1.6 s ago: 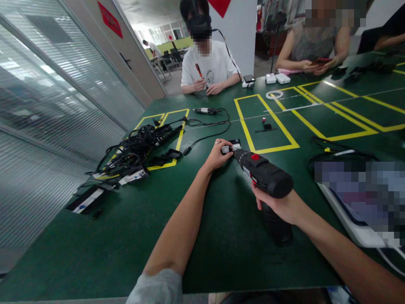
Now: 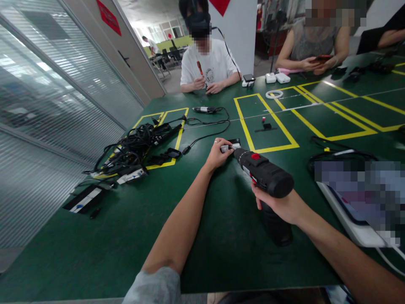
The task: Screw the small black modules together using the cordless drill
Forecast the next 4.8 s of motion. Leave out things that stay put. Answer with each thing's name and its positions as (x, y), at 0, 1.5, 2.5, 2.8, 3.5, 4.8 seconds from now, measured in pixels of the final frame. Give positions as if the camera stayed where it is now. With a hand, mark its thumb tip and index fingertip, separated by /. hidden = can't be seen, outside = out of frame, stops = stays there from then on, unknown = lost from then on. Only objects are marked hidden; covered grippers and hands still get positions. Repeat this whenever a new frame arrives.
right hand: (252, 192)/(253, 197) (252, 191)/(246, 183) (251, 192)/(250, 191) (251, 192)/(249, 192) (251, 192)/(254, 198) (251, 192)/(252, 195)

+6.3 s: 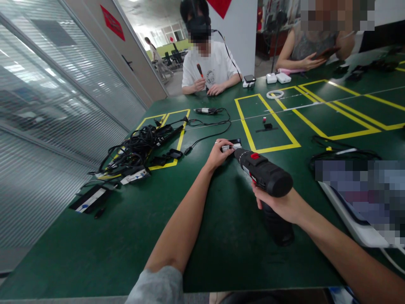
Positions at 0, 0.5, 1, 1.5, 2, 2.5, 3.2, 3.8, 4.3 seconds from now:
right hand: (252, 193)/(246, 175) (251, 192)/(252, 195) (252, 191)/(250, 193) (252, 191)/(251, 193) (252, 191)/(246, 180) (252, 191)/(253, 193) (253, 191)/(254, 198) (253, 192)/(254, 194) (253, 190)/(254, 193)

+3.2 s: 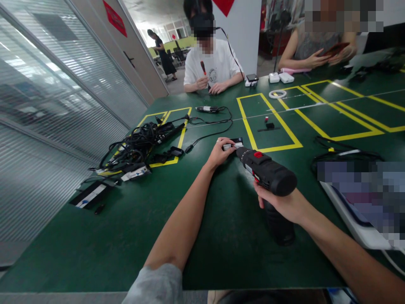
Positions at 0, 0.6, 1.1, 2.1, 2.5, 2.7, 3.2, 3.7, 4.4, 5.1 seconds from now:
right hand: (255, 190)/(255, 197) (255, 191)/(256, 193) (255, 189)/(256, 192) (255, 190)/(248, 174) (255, 190)/(248, 181) (255, 189)/(248, 179) (256, 189)/(249, 176) (256, 189)/(249, 174) (256, 189)/(249, 171) (255, 188)/(249, 180)

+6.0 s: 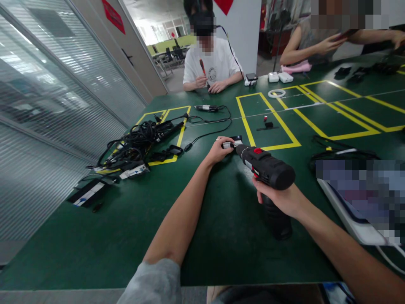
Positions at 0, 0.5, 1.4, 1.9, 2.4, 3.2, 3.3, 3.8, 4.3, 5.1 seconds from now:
right hand: (253, 185)/(260, 197) (253, 186)/(260, 196) (253, 186)/(251, 184) (253, 185)/(253, 188) (253, 186)/(255, 193) (253, 186)/(252, 187) (253, 186)/(253, 188) (253, 185)/(253, 189) (253, 186)/(249, 178) (252, 185)/(253, 190)

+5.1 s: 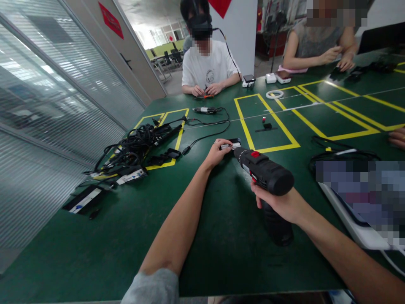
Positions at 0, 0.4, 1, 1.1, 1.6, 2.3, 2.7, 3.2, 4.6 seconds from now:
right hand: (251, 189)/(252, 194) (251, 189)/(252, 194) (251, 191)/(252, 196) (251, 190)/(249, 190) (252, 189)/(253, 194) (251, 190)/(247, 182) (252, 191)/(246, 182) (251, 191)/(247, 178) (253, 190)/(247, 176)

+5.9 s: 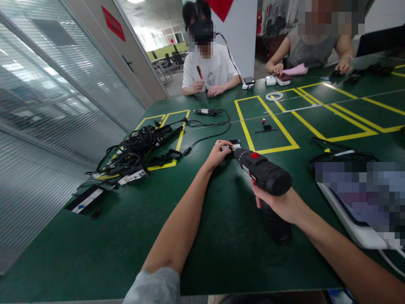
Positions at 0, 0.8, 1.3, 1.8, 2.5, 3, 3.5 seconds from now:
right hand: (252, 190)/(247, 177) (252, 190)/(247, 176) (252, 190)/(247, 181) (254, 189)/(248, 178) (252, 189)/(249, 182) (252, 189)/(247, 180) (252, 189)/(251, 191)

